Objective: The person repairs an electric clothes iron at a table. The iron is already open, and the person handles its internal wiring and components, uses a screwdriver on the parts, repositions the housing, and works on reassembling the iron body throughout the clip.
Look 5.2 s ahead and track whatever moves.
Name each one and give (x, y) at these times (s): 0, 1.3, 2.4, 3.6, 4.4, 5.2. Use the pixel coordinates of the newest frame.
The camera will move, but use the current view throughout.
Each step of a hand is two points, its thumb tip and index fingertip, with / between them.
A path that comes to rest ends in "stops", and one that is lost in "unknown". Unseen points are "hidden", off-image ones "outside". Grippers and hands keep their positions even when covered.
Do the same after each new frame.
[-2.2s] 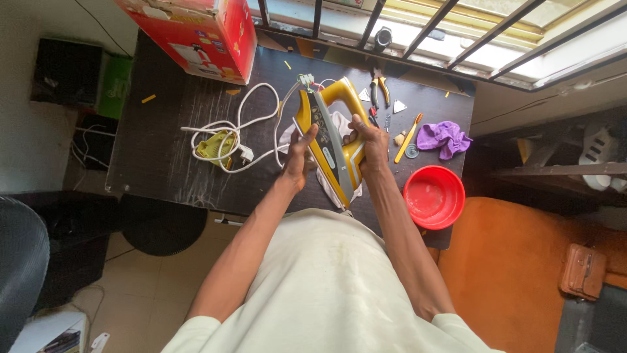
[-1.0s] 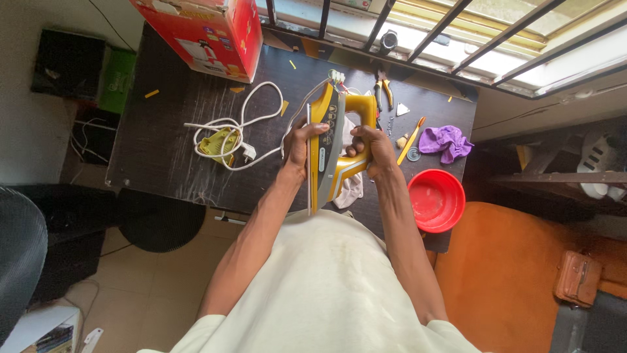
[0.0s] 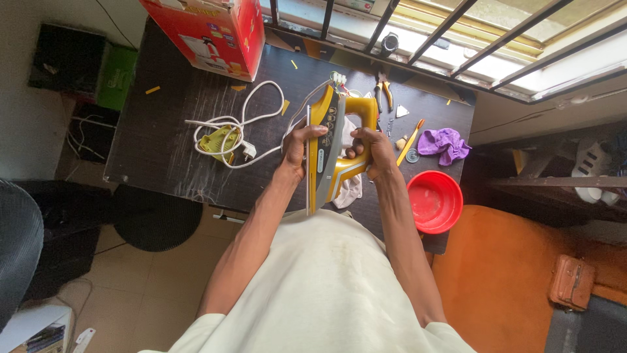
yellow and grey clothes iron: (335, 146) (329, 144) (330, 144) (327, 146) (322, 150) (317, 157)
left hand: (321, 133)/(328, 119) (316, 142)/(308, 127) (310, 142)/(311, 128) (306, 148)/(310, 131) (301, 144)/(300, 141) (293, 141)/(294, 136)
right hand: (356, 133)/(358, 136) (346, 157)/(347, 138) (344, 159)/(344, 142) (341, 160)/(341, 142) (334, 164)/(336, 147) (331, 165)/(329, 150)

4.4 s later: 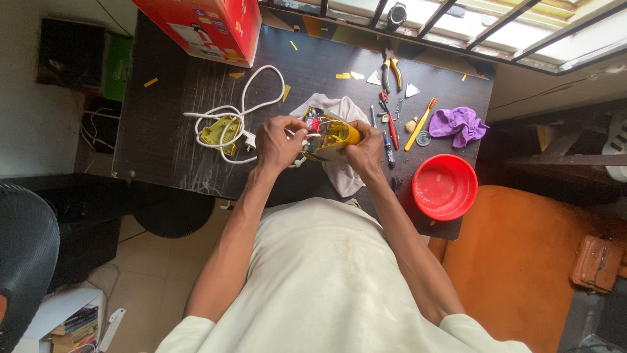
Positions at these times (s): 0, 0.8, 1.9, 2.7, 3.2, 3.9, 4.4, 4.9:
yellow and grey clothes iron: (327, 136) (322, 143) (333, 141) (335, 142) (336, 140) (337, 115) (344, 134) (354, 138)
left hand: (304, 131)/(304, 128) (296, 128)/(297, 122) (319, 136)/(317, 136) (320, 138)/(316, 142) (321, 135)/(319, 135) (351, 136)/(326, 103) (353, 166)/(326, 108) (363, 170)/(340, 108)
right hand: (340, 150)/(342, 132) (337, 152)/(335, 136) (346, 155)/(349, 144) (344, 155)/(348, 145) (343, 153)/(348, 146) (337, 151)/(344, 133) (372, 149)/(368, 139) (368, 137)/(369, 136)

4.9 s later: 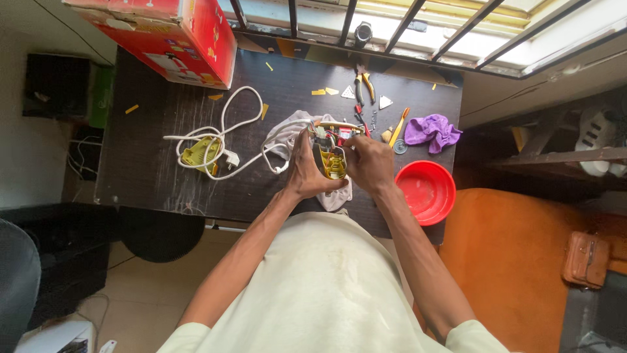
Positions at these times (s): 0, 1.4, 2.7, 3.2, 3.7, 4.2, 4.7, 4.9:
yellow and grey clothes iron: (333, 150) (327, 155) (331, 147) (330, 146) (330, 142) (323, 141) (313, 143) (309, 144)
left hand: (344, 181)/(317, 122) (339, 185)/(310, 127) (337, 178)/(316, 122) (338, 171)/(305, 119) (335, 166)/(309, 114) (328, 162)/(307, 110) (310, 163)/(302, 113) (304, 163)/(300, 116)
right hand: (347, 148)/(347, 147) (338, 157)/(351, 139) (346, 140)/(349, 125) (340, 134)/(348, 120) (341, 122)/(342, 114) (337, 119)/(340, 111) (337, 130)/(333, 111) (333, 132)/(332, 117)

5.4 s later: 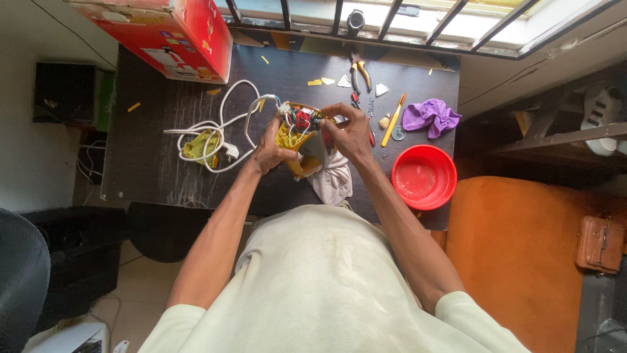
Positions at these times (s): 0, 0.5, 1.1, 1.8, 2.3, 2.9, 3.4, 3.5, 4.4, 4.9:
yellow and grey clothes iron: (301, 135) (315, 140) (319, 144) (323, 142) (324, 141) (321, 143) (326, 145) (327, 145) (326, 152) (326, 151)
left hand: (295, 156)/(295, 109) (312, 164)/(305, 110) (321, 171)/(307, 110) (322, 170)/(312, 109) (326, 170)/(312, 104) (325, 170)/(314, 118) (310, 124)/(318, 113) (309, 126)/(318, 113) (316, 130)/(317, 119) (307, 126)/(310, 121)
right hand: (323, 122)/(324, 111) (321, 126)/(324, 115) (328, 136)/(327, 121) (343, 127)/(333, 120) (335, 128)/(335, 122) (329, 130)/(329, 129) (342, 150)/(334, 126) (344, 151)/(336, 126) (345, 160)/(334, 129) (342, 162)/(335, 131)

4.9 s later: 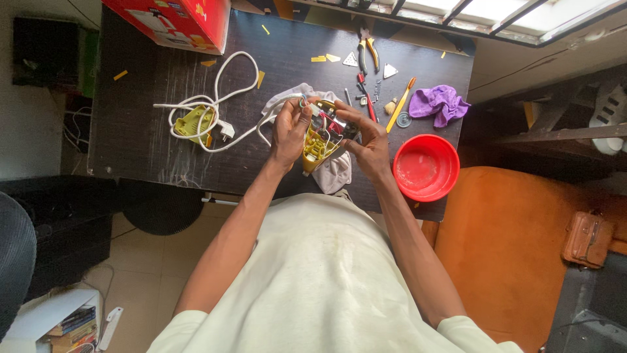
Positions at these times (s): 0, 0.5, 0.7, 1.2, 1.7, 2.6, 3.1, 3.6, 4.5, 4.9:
yellow and grey clothes iron: (326, 135) (330, 133) (331, 130) (341, 125) (335, 125) (319, 126) (345, 119) (350, 115) stops
left hand: (308, 107)/(312, 102) (312, 112)/(313, 108) (312, 114)/(311, 110) (328, 139)/(329, 139) (315, 133)/(324, 134) (291, 125)/(305, 115) (325, 121)/(330, 108) (330, 117)/(331, 106) (344, 125)/(339, 111) (345, 124)/(342, 113)
right hand: (342, 148)/(338, 114) (343, 146)/(342, 113) (345, 144)/(347, 111) (352, 139)/(360, 107) (342, 136)/(352, 110) (331, 150)/(342, 113) (366, 135)/(372, 98) (382, 118)/(377, 97) (387, 110)/(387, 103) (384, 124)/(383, 115)

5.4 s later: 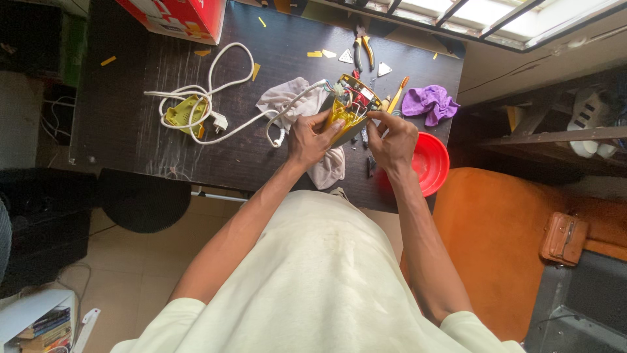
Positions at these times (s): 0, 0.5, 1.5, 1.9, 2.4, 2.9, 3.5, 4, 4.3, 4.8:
yellow and grey clothes iron: (350, 109) (350, 111) (348, 111) (346, 112) (347, 118) (343, 122) (322, 135) (309, 142) (324, 144) (318, 141)
left hand: (342, 123)/(338, 108) (342, 126)/(339, 110) (339, 126)/(338, 112) (333, 127)/(333, 113) (336, 140)/(338, 134) (328, 144)/(330, 146) (299, 146)/(309, 147) (277, 131)/(290, 126) (294, 142)/(301, 136) (290, 122)/(299, 122)
right hand: (371, 120)/(368, 113) (370, 123)/(367, 115) (374, 115)/(373, 110) (371, 115)/(382, 101) (368, 119)/(373, 111) (375, 124)/(376, 109) (341, 111)/(333, 95) (330, 125)/(326, 115) (348, 121)/(334, 116) (349, 110)/(332, 112)

